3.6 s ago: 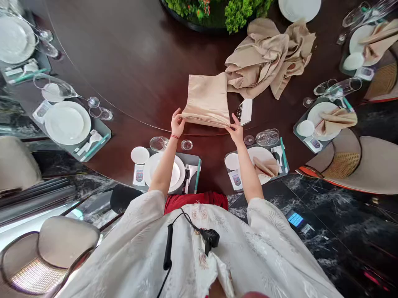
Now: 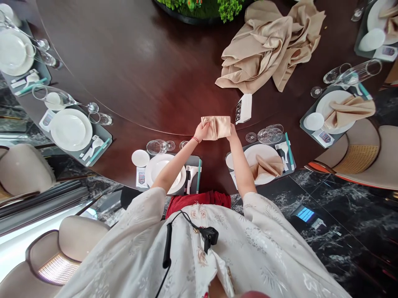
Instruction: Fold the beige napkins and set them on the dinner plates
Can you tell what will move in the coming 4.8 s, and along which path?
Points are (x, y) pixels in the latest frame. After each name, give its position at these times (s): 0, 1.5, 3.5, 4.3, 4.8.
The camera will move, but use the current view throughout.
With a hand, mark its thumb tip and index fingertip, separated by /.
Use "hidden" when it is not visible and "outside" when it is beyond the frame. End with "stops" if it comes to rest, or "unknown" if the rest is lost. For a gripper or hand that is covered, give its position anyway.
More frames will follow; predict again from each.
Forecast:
beige cloth napkin: (216, 127) (212, 126) (163, 181) stops
round dark wooden turntable: (196, 29) (196, 29) (196, 29) (178, 4) (126, 30)
left hand: (210, 123)/(210, 123) (216, 121)/(217, 124) (172, 180)/(161, 179) (159, 200)/(155, 196) (114, 207)/(117, 203)

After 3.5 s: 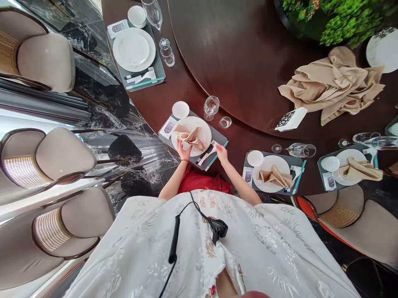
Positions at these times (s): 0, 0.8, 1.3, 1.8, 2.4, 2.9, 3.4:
beige cloth napkin: (323, 81) (323, 81) (323, 81) (323, 81) (323, 81) (318, 73) (313, 66)
round dark wooden turntable: (305, 46) outside outside outside outside hidden hidden
left hand: (193, 145)/(184, 138) (172, 155)/(170, 150) (128, 138)/(130, 137) (104, 109)/(106, 110) (112, 64)/(115, 67) (110, 50)/(113, 56) (118, 34)/(123, 42)
right hand: (216, 147)/(215, 146) (228, 109)/(219, 103) (219, 97)/(212, 97) (196, 80)/(199, 75) (182, 63)/(184, 54) unknown

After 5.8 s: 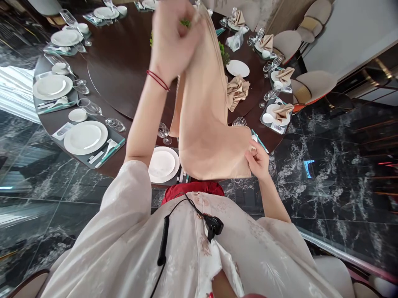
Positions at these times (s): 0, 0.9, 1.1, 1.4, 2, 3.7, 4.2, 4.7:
beige cloth napkin: (205, 120) (221, 140) (221, 140) (209, 132) (210, 116) (149, 44) (139, 90) (148, 100)
left hand: (207, 33)/(198, 44) (227, 112)/(243, 123) (230, 117)/(239, 125) (194, 100)/(195, 114) (195, 68)/(185, 74) unknown
right hand: (244, 150)/(239, 143) (236, 118)/(240, 125) (231, 116)/(235, 125) (245, 135)/(255, 141) (246, 78)/(248, 79) (168, 26)/(168, 28) (167, 112)/(172, 115) (171, 121)/(173, 122)

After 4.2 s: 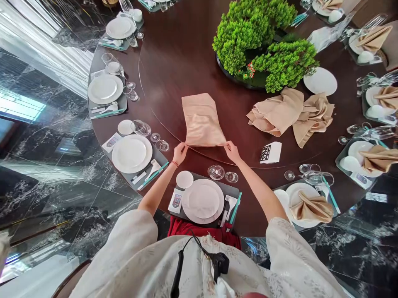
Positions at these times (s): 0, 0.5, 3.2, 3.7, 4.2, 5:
beige cloth napkin: (202, 122) (202, 125) (203, 145) (208, 134) (220, 148) (214, 145)
left hand: (189, 144)/(190, 145) (188, 149)/(189, 150) (196, 147)/(194, 150) (206, 135)/(210, 134) (217, 146)/(220, 139) (211, 140)/(208, 137)
right hand: (223, 144)/(226, 146) (219, 146)/(220, 147) (217, 144)/(221, 144) (214, 148)/(216, 145) (216, 140)/(220, 141) (218, 148)/(220, 145)

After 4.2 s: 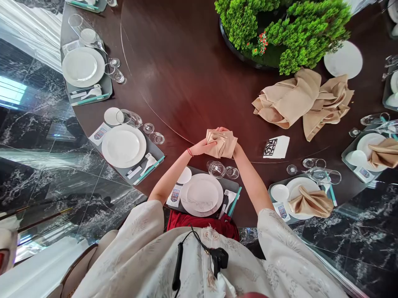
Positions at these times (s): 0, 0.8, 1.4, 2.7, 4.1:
beige cloth napkin: (221, 143) (214, 137) (211, 142) (217, 128) (202, 196)
left hand: (218, 142)/(221, 132) (210, 132)/(208, 129) (212, 125)/(215, 122) (208, 125)/(204, 122) (205, 200)/(198, 197)
right hand: (217, 134)/(221, 135) (218, 141)/(220, 137) (216, 145)/(210, 145) (221, 133)/(224, 122) (228, 193)/(225, 183)

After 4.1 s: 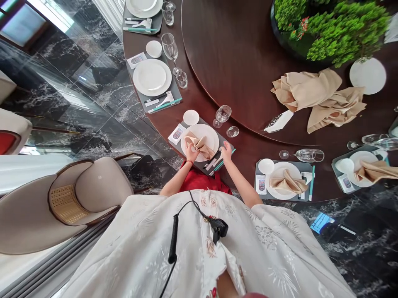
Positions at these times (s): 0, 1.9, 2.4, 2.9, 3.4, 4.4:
beige cloth napkin: (306, 89) (59, 235) (6, 266) (22, 193) (20, 98) outside
right hand: (222, 148)/(223, 141) (73, 272)/(69, 286) (117, 214)/(124, 203) (30, 150)/(43, 159) outside (128, 30)/(129, 28)

